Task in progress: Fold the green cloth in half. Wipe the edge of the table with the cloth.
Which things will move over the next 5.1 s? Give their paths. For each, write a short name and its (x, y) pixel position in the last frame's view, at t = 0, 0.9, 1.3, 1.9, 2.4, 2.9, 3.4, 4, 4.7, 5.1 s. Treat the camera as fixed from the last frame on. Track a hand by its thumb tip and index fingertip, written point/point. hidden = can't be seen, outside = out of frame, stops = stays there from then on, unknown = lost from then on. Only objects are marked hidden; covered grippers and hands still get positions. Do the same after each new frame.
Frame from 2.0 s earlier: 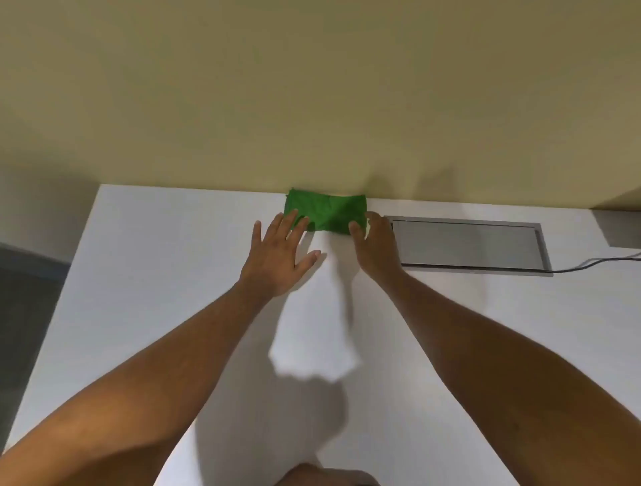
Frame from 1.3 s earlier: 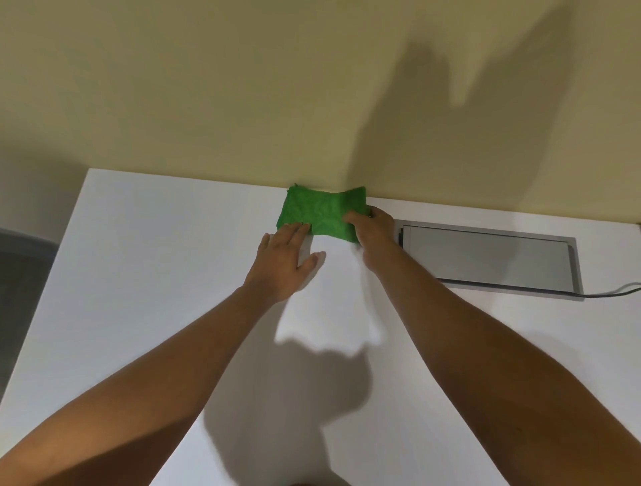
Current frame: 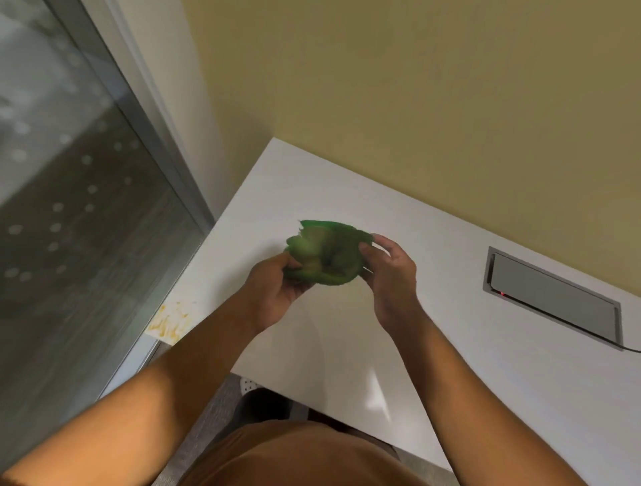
green cloth: (327, 253) (319, 344) (249, 332) (236, 313) (238, 314) (217, 336) (238, 289) (195, 304) (186, 286) (250, 321)
left hand: (300, 268)/(311, 256) (283, 373)/(276, 359) (224, 354)/(213, 353) (235, 373)/(232, 368) (257, 369)/(232, 380) (269, 371)/(241, 375) (271, 366)/(241, 369) (267, 375)/(236, 381) (276, 366)/(243, 382) (275, 366)/(243, 379)
right hand: (361, 247)/(366, 237) (338, 279)/(336, 269) (238, 303)/(235, 282) (198, 341)/(189, 308) (224, 339)/(205, 313) (205, 362)/(179, 352) (224, 303)/(205, 288) (179, 325)/(159, 311) (157, 301)/(146, 284) (248, 336)/(223, 329)

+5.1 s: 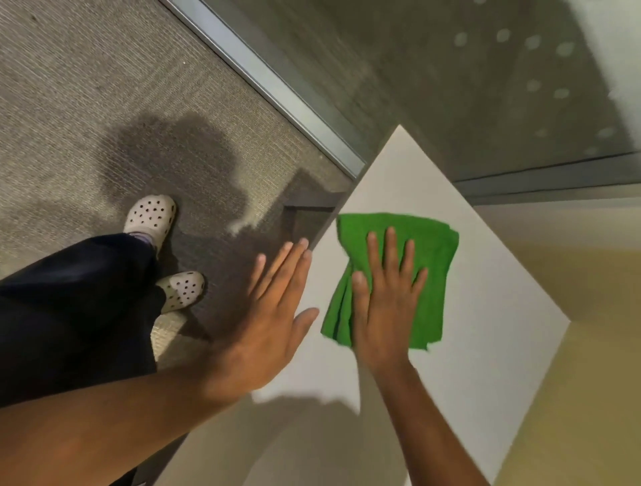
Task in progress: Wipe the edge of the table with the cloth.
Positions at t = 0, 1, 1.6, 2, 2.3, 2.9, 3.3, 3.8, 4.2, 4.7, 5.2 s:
green cloth: (391, 279) (362, 216) (369, 195) (389, 169) (383, 198) (384, 196) (413, 167) (390, 209) (400, 176) (400, 195) (394, 191)
left hand: (311, 304)/(301, 251) (309, 304)/(299, 254) (310, 304)/(310, 259) (300, 301)/(322, 273) (321, 319)/(323, 267) (320, 321)/(320, 265) (321, 324)/(325, 269) stops
right hand: (365, 269)/(377, 233) (330, 232)/(323, 197) (329, 226)/(326, 210) (366, 155)/(367, 135) (340, 192)/(385, 148) (342, 191)/(374, 143) (415, 134)/(416, 166) (344, 207)/(362, 170) (380, 142)/(403, 108) (352, 169)/(402, 126) (349, 175)/(387, 124)

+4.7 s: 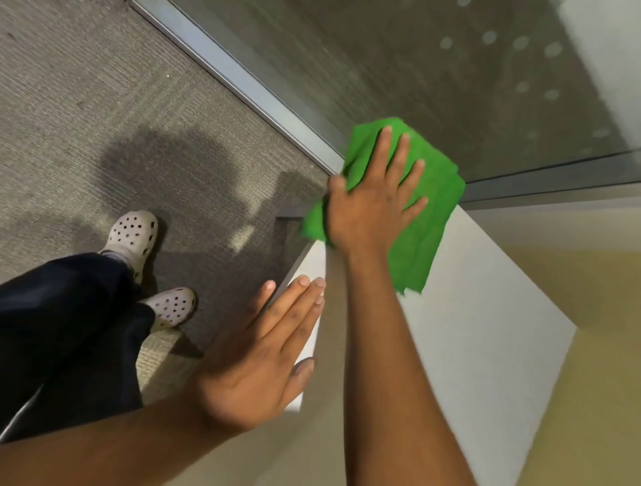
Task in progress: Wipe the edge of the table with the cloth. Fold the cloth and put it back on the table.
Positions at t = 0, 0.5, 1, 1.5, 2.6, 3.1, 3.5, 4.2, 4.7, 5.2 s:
green cloth: (391, 203) (384, 200) (374, 209) (426, 190) (404, 201) (359, 303) (339, 292) (437, 268) (465, 299) (445, 293)
left hand: (304, 349)/(310, 286) (309, 351)/(313, 287) (309, 348)/(313, 286) (310, 349)/(312, 288) (291, 358)/(299, 286) (270, 309)/(266, 307) (323, 220)/(325, 180) (462, 192)/(482, 158) (424, 245)/(454, 234) (461, 235)/(481, 223)
right hand: (339, 178)/(390, 131) (336, 185)/(374, 130) (331, 202)/(359, 150) (430, 151)/(427, 187) (341, 175)/(382, 124) (292, 266)/(333, 231) (406, 278)/(416, 247) (482, 304)/(484, 304) (430, 384)/(443, 379) (465, 349)/(464, 347)

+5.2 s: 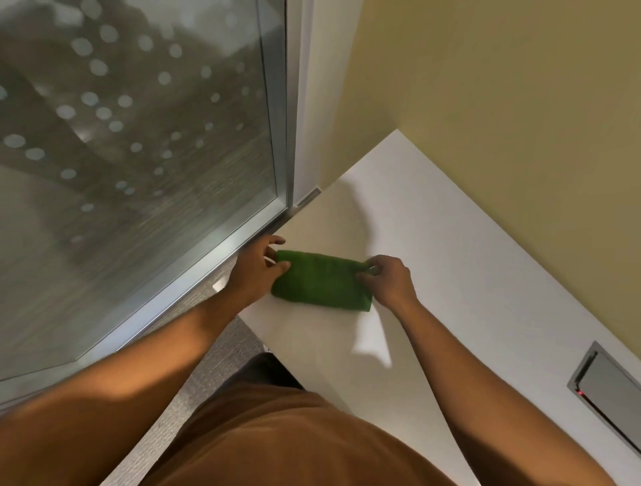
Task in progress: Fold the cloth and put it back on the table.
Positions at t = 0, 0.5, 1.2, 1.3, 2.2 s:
green cloth: (322, 281) (318, 287) (374, 308) (394, 317) (571, 327)
left hand: (286, 265)/(283, 242) (287, 280)/(258, 255) (341, 287)/(335, 277) (363, 293)/(363, 284) (542, 303)/(542, 294)
right hand: (360, 275)/(362, 268) (346, 288)/(365, 282) (399, 315)/(407, 313) (416, 330)/(419, 325) (599, 349)/(608, 345)

